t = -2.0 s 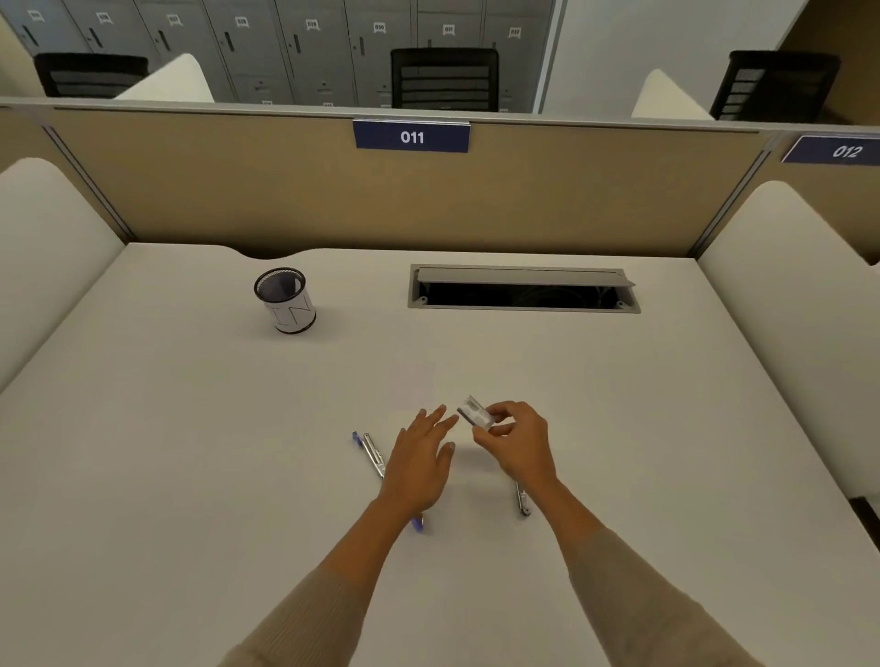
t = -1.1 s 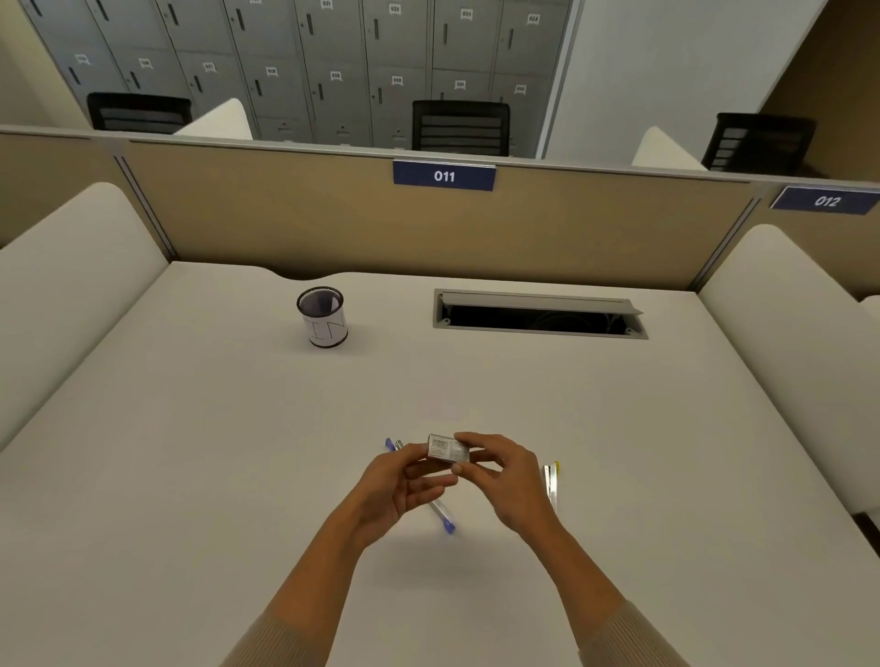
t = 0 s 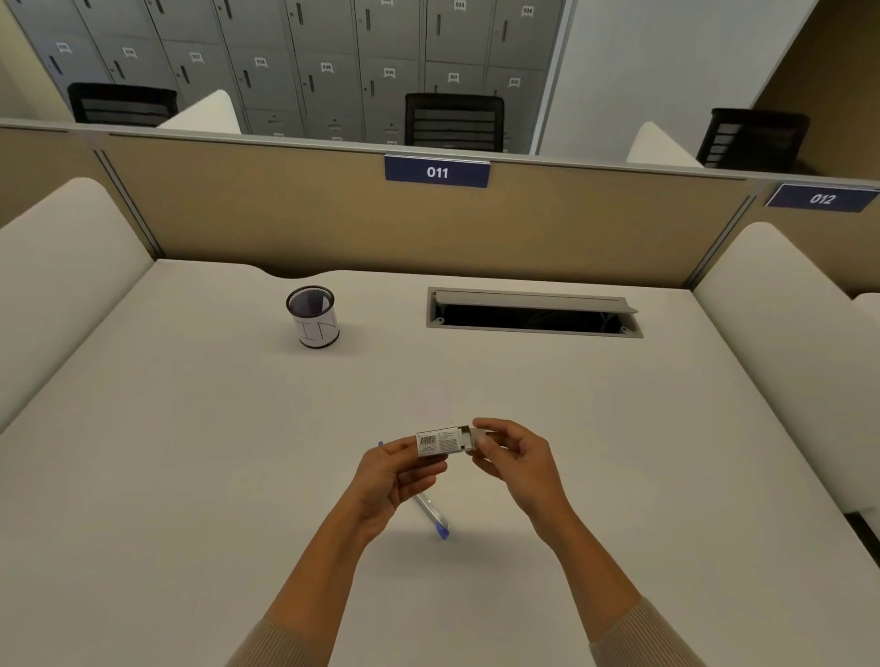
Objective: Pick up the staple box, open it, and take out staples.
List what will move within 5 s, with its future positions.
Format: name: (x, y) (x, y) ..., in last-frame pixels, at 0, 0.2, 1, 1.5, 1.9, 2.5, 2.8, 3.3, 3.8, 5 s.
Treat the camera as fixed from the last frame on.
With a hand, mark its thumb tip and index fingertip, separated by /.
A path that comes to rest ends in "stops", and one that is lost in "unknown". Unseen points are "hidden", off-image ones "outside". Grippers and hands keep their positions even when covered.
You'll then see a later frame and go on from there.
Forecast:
small staple box: (443, 440) (439, 438) (440, 446) (439, 445) (437, 445) (442, 447) (442, 448) (445, 452) (449, 446) (593, 390)
left hand: (424, 446)/(438, 438) (420, 445)/(432, 438) (425, 448)/(433, 441) (423, 449)/(430, 441) (418, 451)/(427, 443) (421, 452)/(433, 444) (421, 452)/(433, 444) (423, 455)/(438, 446) (431, 450)/(444, 441) (474, 439)/(475, 428)
right hand: (482, 437)/(475, 425) (485, 442)/(476, 440) (467, 443)/(467, 447) (463, 434)/(472, 441) (477, 427)/(485, 433) (489, 446)/(476, 444) (482, 441)/(465, 442) (469, 447)/(469, 443) (466, 454)/(467, 441) (582, 393)/(601, 397)

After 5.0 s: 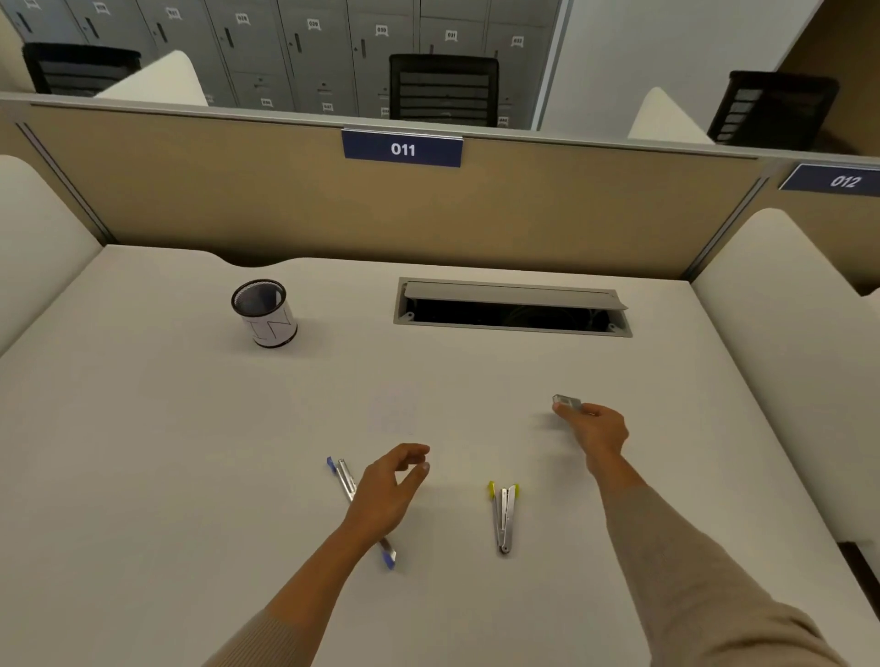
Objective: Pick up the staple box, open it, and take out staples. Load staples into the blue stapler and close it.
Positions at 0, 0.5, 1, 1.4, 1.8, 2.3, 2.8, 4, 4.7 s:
small staple box: (567, 403) (585, 383) (583, 384) stops
strip of staples: hidden hidden hidden hidden (482, 455) (427, 497) (428, 510) (418, 511) hidden
blue and silver stapler: (360, 510) (360, 510) (360, 510) (360, 510) (360, 510) (355, 513) (382, 537) (395, 544) (394, 533)
left hand: (425, 462)/(428, 448) (420, 456)/(426, 447) (418, 458)/(423, 449) (398, 486)/(393, 459) (388, 506)/(345, 476) (353, 528)/(337, 487) (378, 538)/(398, 524) (402, 499)/(432, 541) (397, 494)/(429, 537)
right hand: (554, 406)/(577, 409) (566, 385)/(590, 386) (577, 387)/(592, 395) (579, 418)/(581, 414) (488, 457)/(489, 453) (434, 502)/(428, 490) (438, 512)/(430, 505) (431, 500)/(416, 497) (427, 506)/(416, 501)

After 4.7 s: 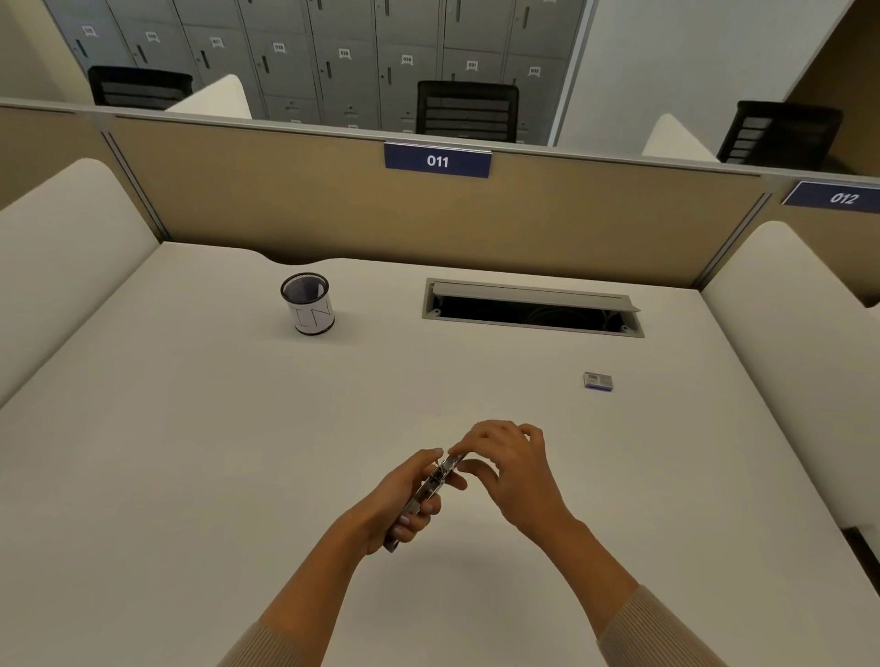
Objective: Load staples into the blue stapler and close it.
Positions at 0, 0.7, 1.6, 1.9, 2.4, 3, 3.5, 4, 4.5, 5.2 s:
strip of staples: hidden hidden (452, 462) (453, 459) (461, 444) hidden hidden hidden hidden hidden
blue and silver stapler: (433, 484) (432, 476) (434, 481) (435, 478) (435, 475) (439, 476) (445, 480) (442, 477) (441, 473) (442, 469)
left hand: (437, 448)/(463, 489) (435, 443)/(458, 479) (441, 453)/(446, 485) (442, 453)/(452, 485) (440, 447)/(463, 474) (443, 449)/(469, 475) (448, 447)/(474, 480) (445, 444)/(470, 480) (448, 439)/(472, 479) (445, 443)/(466, 471)
right hand: (463, 460)/(454, 454) (467, 445)/(464, 440) (445, 455)/(457, 453) (440, 458)/(457, 453) (447, 441)/(463, 438) (454, 447)/(468, 435) (455, 450)/(478, 432) (454, 457)/(462, 453) (482, 457)/(460, 454) (499, 458)/(472, 436)

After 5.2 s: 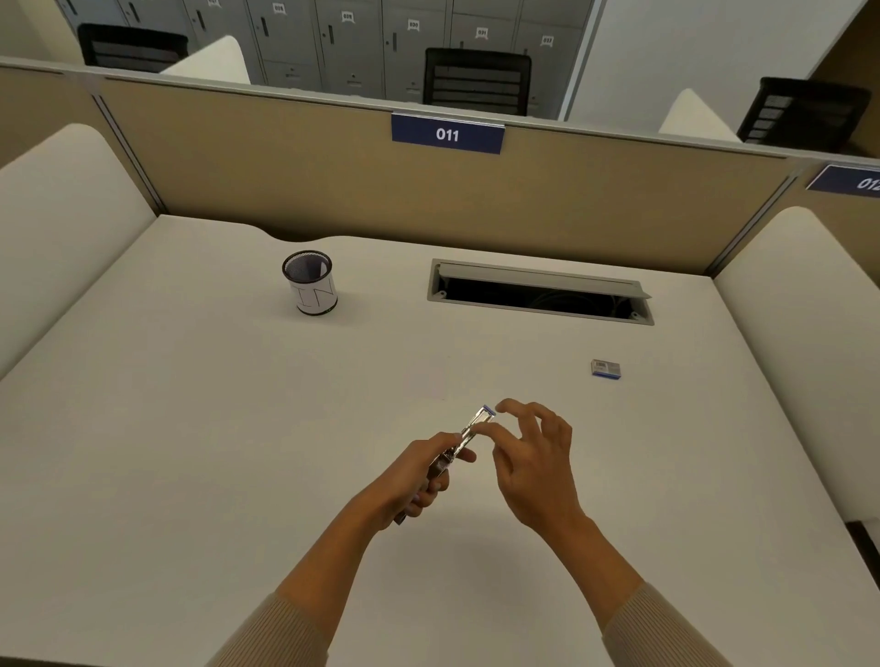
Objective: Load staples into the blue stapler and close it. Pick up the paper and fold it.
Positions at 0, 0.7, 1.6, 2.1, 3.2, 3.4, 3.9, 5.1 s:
blue and silver stapler: (448, 457) (447, 457) (450, 454) (442, 454) (454, 416) (458, 416) (464, 422) (485, 446)
left hand: (452, 431)/(473, 460) (458, 430)/(469, 463) (452, 423)/(464, 466) (444, 415)/(474, 436) (440, 416)/(466, 416) (445, 421)/(477, 421) (450, 426)/(477, 421) (421, 397)/(399, 379)
right hand: (506, 447)/(479, 424) (511, 423)/(504, 410) (466, 425)/(457, 424) (458, 425)/(442, 417) (445, 437)/(463, 404) (452, 429)/(457, 407) (460, 427)/(455, 421) (481, 423)/(470, 443)

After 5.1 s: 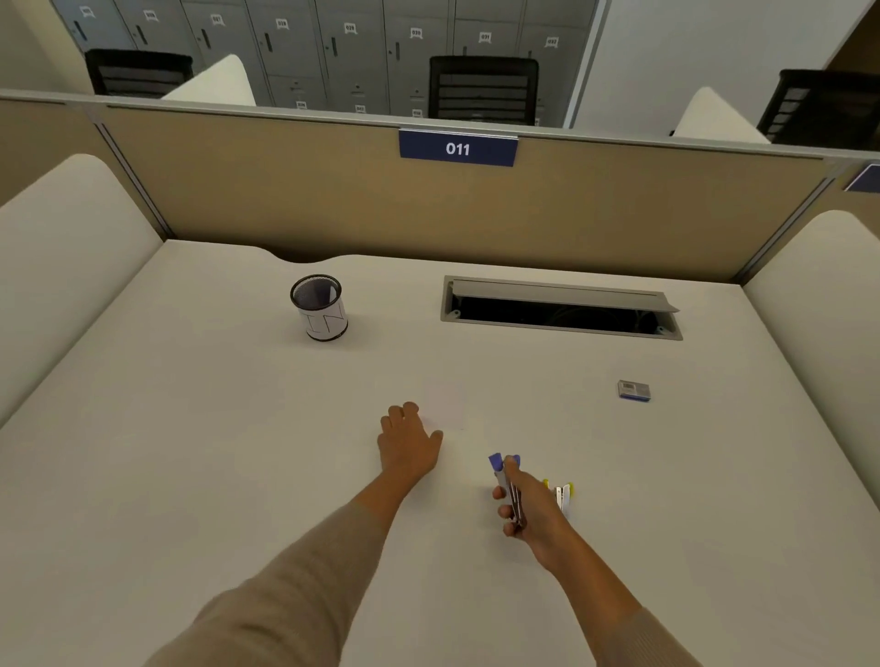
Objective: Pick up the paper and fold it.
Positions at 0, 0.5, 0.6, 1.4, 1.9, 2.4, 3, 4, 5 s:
blue and silver stapler: (512, 488) (499, 474) (485, 472) (443, 492) (442, 493) (446, 500) stops
small white paper: (433, 413) (433, 413) (433, 413) (432, 407) (424, 413) (418, 428) (444, 435) (442, 443) (434, 444)
left hand: (438, 430)/(414, 409) (441, 410)/(433, 381) (442, 409)/(428, 382) (431, 418)/(412, 385) (429, 440)/(394, 405) (432, 437)/(402, 423) (444, 433)/(410, 376) (434, 441)/(413, 397) (423, 435)/(397, 401)
right hand: (505, 460)/(494, 482) (490, 482)/(502, 463) (481, 485)/(488, 464) (439, 492)/(449, 481) (462, 479)/(462, 462) (457, 476)/(459, 457) (468, 426)/(480, 399) (478, 435)/(457, 421) (464, 439)/(472, 410)

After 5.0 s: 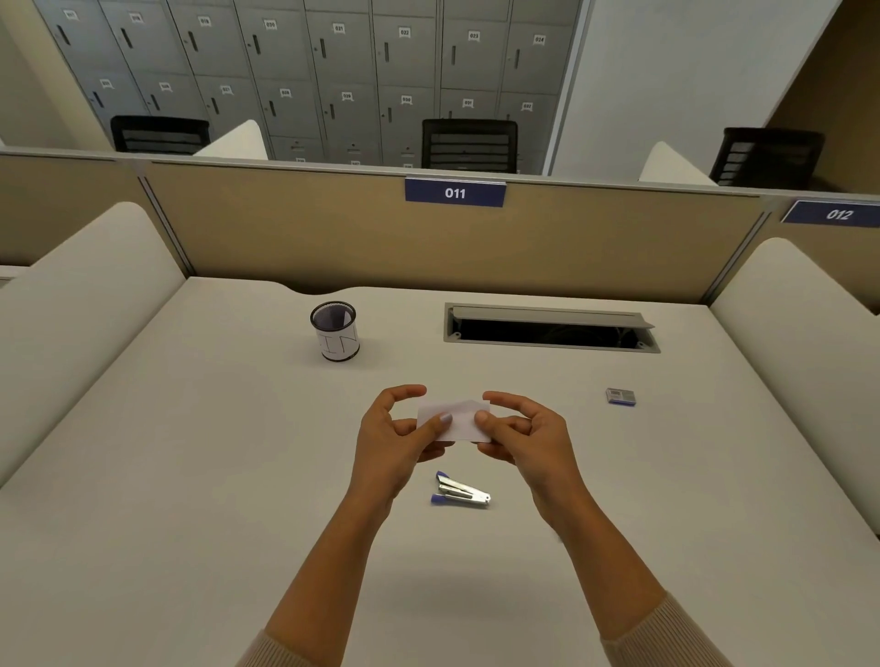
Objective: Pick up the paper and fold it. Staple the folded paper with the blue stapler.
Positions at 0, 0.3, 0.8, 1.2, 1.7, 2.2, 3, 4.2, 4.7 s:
blue and silver stapler: (459, 492) (459, 492) (459, 492) (459, 492) (459, 492) (459, 492) (459, 492) (451, 468) (480, 447)
small white paper: (454, 422) (456, 421) (461, 422) (468, 424) (473, 432) (477, 428) (462, 410) (416, 433) (428, 394)
left hand: (446, 412)/(422, 387) (449, 414)/(422, 382) (456, 416)/(423, 378) (463, 420)/(429, 377) (482, 399)/(478, 396) (473, 393)/(469, 393) (436, 397)/(431, 393) (394, 422)/(391, 425) (402, 387)/(397, 389)
right hand: (479, 414)/(484, 393) (481, 414)/(488, 390) (485, 411)/(489, 394) (481, 403)/(480, 401) (482, 400)/(480, 406) (489, 399)/(488, 399) (494, 384)/(477, 385) (446, 479)/(447, 463) (461, 453)/(476, 440)

